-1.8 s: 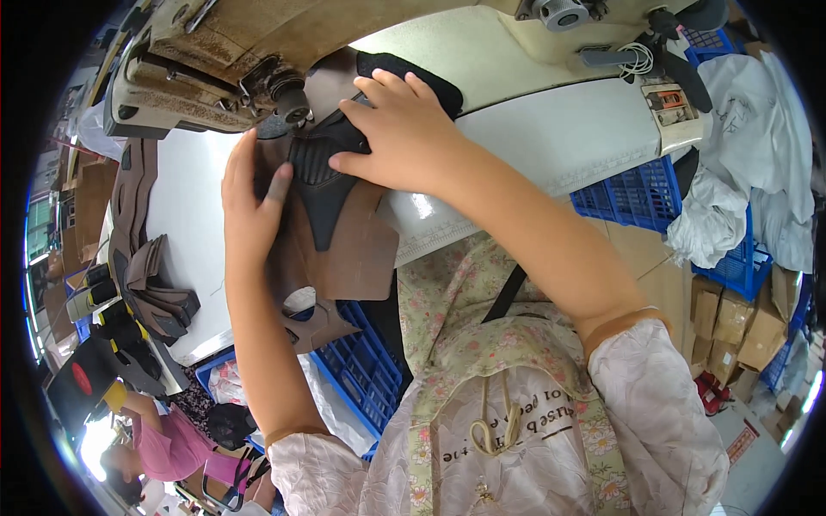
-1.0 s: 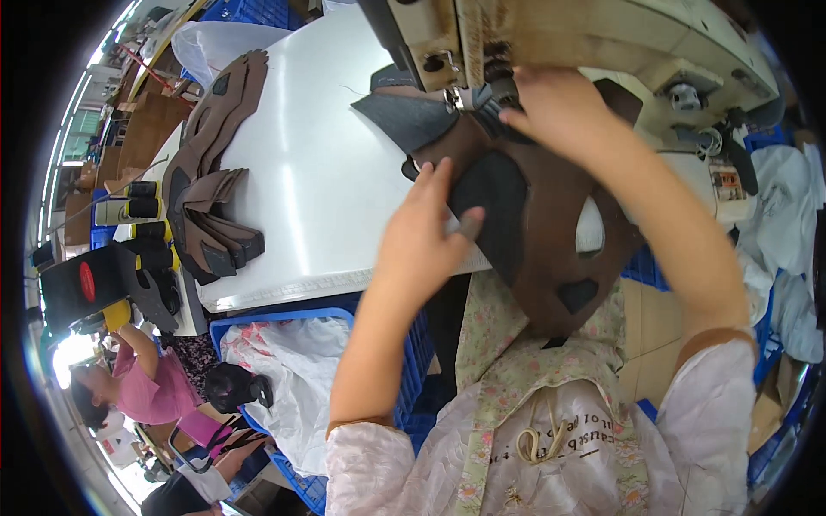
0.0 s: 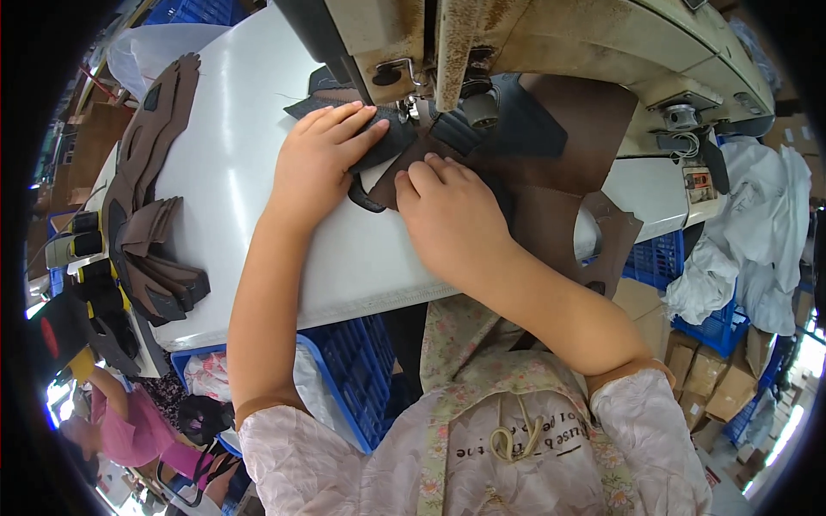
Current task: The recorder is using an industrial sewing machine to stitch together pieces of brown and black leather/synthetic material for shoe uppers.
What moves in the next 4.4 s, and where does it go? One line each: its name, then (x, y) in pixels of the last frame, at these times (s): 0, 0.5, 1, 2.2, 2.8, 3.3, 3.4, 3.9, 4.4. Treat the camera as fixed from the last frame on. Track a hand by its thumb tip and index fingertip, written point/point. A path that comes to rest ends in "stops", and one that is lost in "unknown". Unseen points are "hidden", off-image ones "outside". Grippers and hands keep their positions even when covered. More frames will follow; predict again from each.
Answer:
brown and black shoe upper: (516, 181) (522, 182) (520, 178) (509, 175) (501, 173) (497, 184) (499, 181) (552, 228) (501, 176)
left hand: (340, 156)/(383, 119) (344, 155)/(382, 118) (341, 158)/(376, 123) (336, 131)/(375, 103) (341, 125)/(372, 105) (333, 125)/(370, 102) (332, 124)/(373, 98) (339, 126)/(372, 105) (343, 121)/(371, 103)
right hand: (413, 203)/(412, 181) (416, 204)/(415, 191) (408, 213)/(406, 191) (392, 184)/(387, 155) (384, 183)/(384, 154) (464, 375)/(448, 348) (502, 356)/(492, 339) (540, 365)/(546, 348) (518, 313)/(552, 260)

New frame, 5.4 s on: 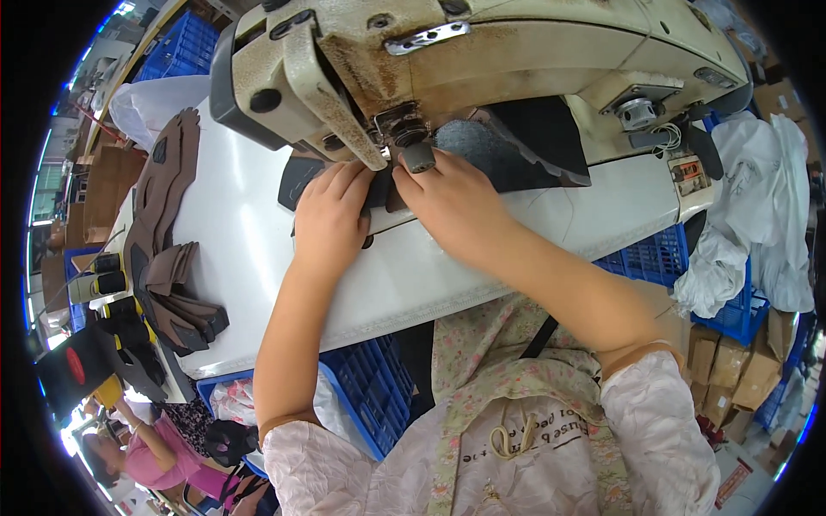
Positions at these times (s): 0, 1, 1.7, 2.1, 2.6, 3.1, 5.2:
brown and black shoe upper: (445, 152) (431, 156) (433, 151) (433, 150) (434, 149) (424, 147) (392, 152)
left hand: (355, 209)/(371, 165) (364, 217)/(382, 179) (367, 217)/(381, 189) (366, 215)/(380, 191) (363, 215)/(376, 192) (372, 212)/(380, 180) (360, 182)/(364, 173)
right hand: (418, 201)/(409, 176) (431, 197)/(410, 180) (430, 202)/(410, 183) (429, 203)/(411, 182) (427, 204)/(411, 183) (431, 194)/(406, 178) (420, 155)/(429, 148)

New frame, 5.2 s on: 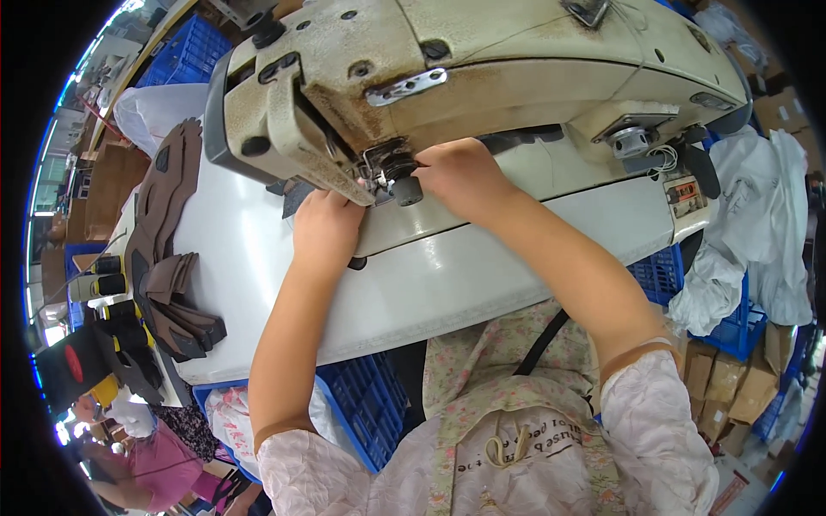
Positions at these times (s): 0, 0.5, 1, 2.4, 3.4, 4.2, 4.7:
brown and black shoe upper: (387, 174) (387, 168) (388, 170) (378, 165) (394, 151) (382, 150) (307, 173)
orange thread snips: (684, 193) (684, 193) (684, 193) (684, 193) (684, 193) (677, 194) (379, 287)
left hand: (356, 203)/(360, 194) (355, 199)/(362, 191) (350, 204)/(355, 195) (345, 202)/(360, 187) (339, 202)/(355, 173) (316, 204)/(331, 176) (363, 191)/(366, 170)
right hand: (414, 178)/(423, 172) (415, 178)/(415, 172) (426, 180)/(424, 179) (411, 173)/(414, 171) (742, 118)/(722, 107) (676, 195)/(678, 190) (354, 302)/(359, 205)

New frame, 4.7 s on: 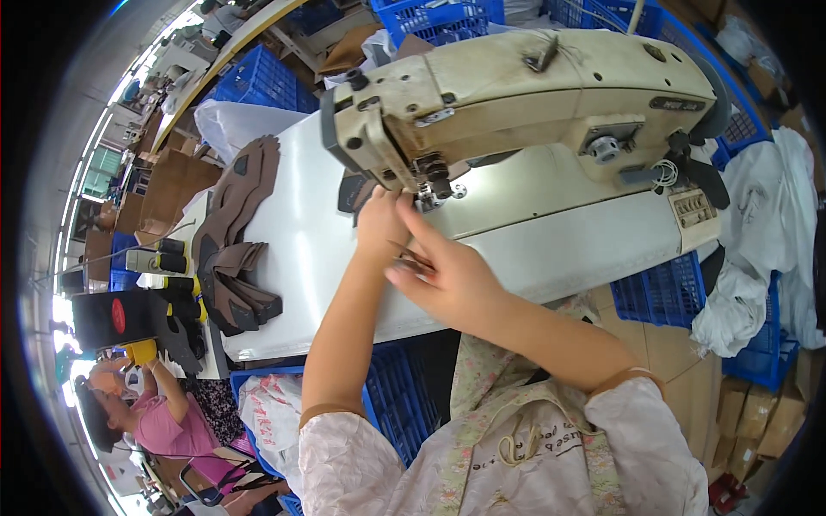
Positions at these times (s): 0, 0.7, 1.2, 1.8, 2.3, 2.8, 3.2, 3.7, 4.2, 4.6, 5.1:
brown and black shoe upper: (364, 191) (354, 170) (325, 165) (325, 160) (309, 137) (184, 259) (309, 326) (325, 330) (328, 336) (320, 355) (279, 379)
orange thread snips: (413, 262) (414, 258) (402, 259) (384, 226) (437, 290) (396, 354) (393, 361) (399, 341) (396, 334) (382, 354) (330, 487)
left hand: (408, 208)/(411, 192) (413, 205)/(410, 193) (357, 218)/(354, 188) (353, 215)/(344, 184) (343, 143)/(344, 142) (155, 285)/(150, 270) (270, 428)/(257, 402) (294, 435)/(282, 414) (308, 447)/(290, 415) (306, 453)/(291, 424) (261, 397)/(256, 383)
right hand: (393, 274)/(403, 204) (399, 260)/(388, 220) (387, 237)/(386, 243) (378, 198)/(375, 206) (424, 269)/(407, 268) (407, 367)/(378, 344) (394, 377)/(379, 352) (395, 355)/(389, 328) (394, 346)/(394, 327) (391, 367)/(386, 350) (354, 468)/(322, 478)

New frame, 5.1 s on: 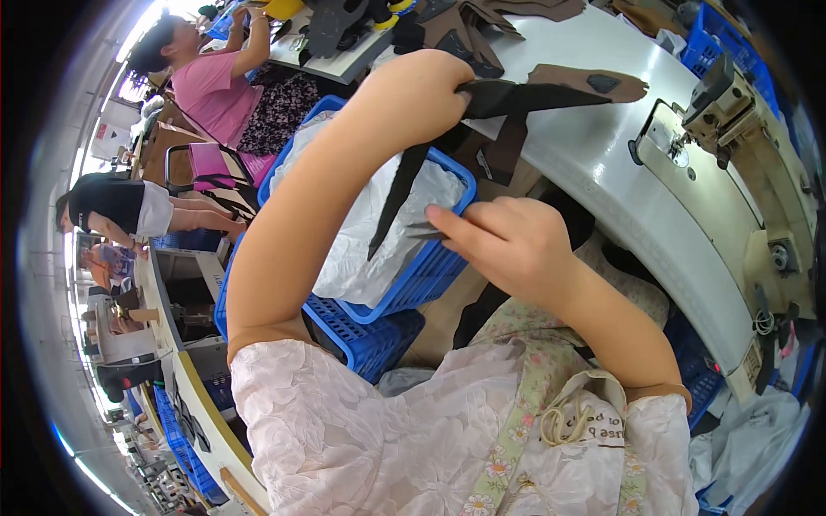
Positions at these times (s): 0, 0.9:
brown and black shoe upper: (497, 103) (523, 117)
orange thread snips: (430, 232) (505, 276)
left hand: (461, 92)/(460, 83) (511, 110)/(513, 108)
right hand: (469, 242)/(436, 215) (508, 290)/(503, 259)

